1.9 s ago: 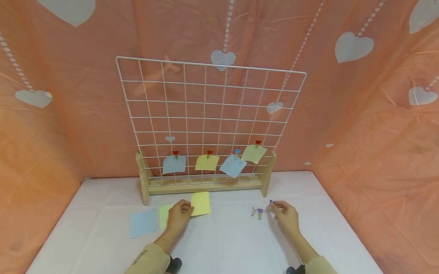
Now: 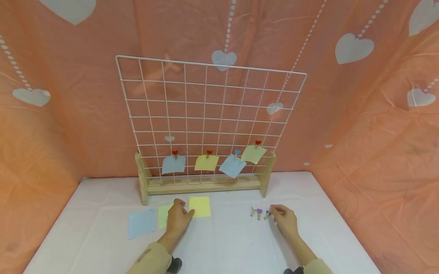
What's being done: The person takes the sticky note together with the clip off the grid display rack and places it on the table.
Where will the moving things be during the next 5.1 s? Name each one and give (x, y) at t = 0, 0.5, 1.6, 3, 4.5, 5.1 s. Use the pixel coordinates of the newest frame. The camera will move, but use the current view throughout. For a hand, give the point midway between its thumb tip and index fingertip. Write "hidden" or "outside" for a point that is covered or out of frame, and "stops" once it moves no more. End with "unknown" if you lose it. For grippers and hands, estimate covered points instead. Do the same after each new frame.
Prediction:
left hand: (186, 208) (178, 199) (164, 187) (159, 172) (162, 163) (162, 164)
right hand: (268, 208) (256, 200) (232, 183) (195, 170) (172, 152) (172, 153)

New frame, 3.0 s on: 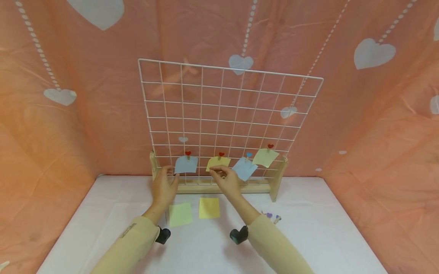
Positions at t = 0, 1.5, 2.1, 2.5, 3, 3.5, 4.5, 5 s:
blue sticky note: (186, 165) (184, 165) (185, 166) (186, 168) (185, 177) (184, 182) (177, 200) (174, 208)
red heart clip: (188, 155) (189, 155) (190, 156) (193, 156) (198, 159) (210, 168) (232, 188) (241, 197)
left hand: (172, 171) (175, 163) (175, 164) (174, 166) (171, 176) (170, 181) (164, 199) (161, 207)
right hand: (208, 171) (185, 152) (185, 154) (189, 154) (195, 156) (206, 165) (230, 185) (240, 194)

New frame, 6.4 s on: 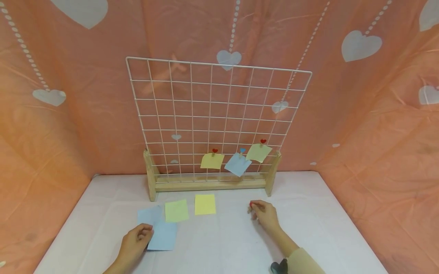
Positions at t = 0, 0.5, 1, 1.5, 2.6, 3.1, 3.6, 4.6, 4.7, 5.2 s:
left hand: (150, 231) (152, 237) (153, 239) (153, 228) (172, 189) (179, 180) (189, 169) (201, 160) stops
right hand: (249, 204) (249, 205) (249, 206) (250, 203) (235, 181) (223, 171) (218, 159) (212, 149) stops

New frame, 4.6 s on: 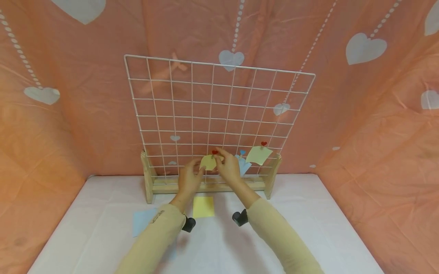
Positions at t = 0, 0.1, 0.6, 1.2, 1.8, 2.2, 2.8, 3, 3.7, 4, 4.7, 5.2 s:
yellow sticky note: (209, 163) (209, 163) (211, 163) (212, 168) (205, 179) (201, 189) (196, 202) (196, 207) (195, 222) (197, 227) (198, 238) (198, 239)
red heart clip: (215, 154) (214, 154) (215, 155) (218, 154) (229, 163) (235, 172) (239, 184) (241, 189) (243, 202) (243, 206) stops
left hand: (200, 162) (201, 162) (202, 163) (201, 167) (193, 179) (189, 188) (185, 202) (185, 207) (182, 221) (184, 227) (184, 237) (186, 238)
right hand: (211, 151) (211, 151) (211, 152) (215, 151) (226, 161) (231, 170) (235, 181) (237, 186) (241, 199) (242, 203) stops

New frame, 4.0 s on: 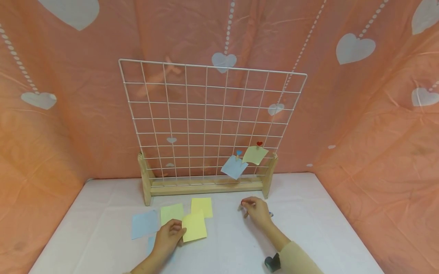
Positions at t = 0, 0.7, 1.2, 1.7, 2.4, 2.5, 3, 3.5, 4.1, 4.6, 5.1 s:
yellow sticky note: (194, 227) (194, 238) (195, 238) (197, 241) stops
left hand: (182, 228) (183, 238) (184, 239) (186, 226) (199, 190) (201, 187) (208, 175) (216, 169) (220, 169) stops
right hand: (240, 203) (241, 205) (240, 205) (241, 200) (244, 177) (244, 174) (241, 163) (238, 156) stops

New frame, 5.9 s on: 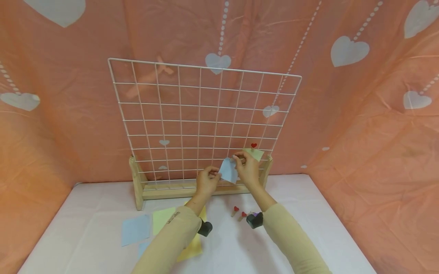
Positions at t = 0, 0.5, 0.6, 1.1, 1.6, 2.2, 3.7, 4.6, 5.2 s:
blue sticky note: (228, 171) (227, 172) (226, 173) (221, 178) (221, 180) (218, 191) (216, 222) (219, 230) (220, 232)
light blue heart clip: (233, 158) (233, 158) (233, 158) (235, 156) (236, 159) (242, 172) (259, 202) (266, 210) (273, 213)
left hand: (217, 173) (216, 175) (215, 176) (209, 182) (208, 184) (204, 194) (202, 224) (206, 230) (207, 232)
right hand: (231, 156) (232, 156) (232, 157) (234, 155) (236, 158) (242, 171) (258, 199) (267, 207) (274, 210)

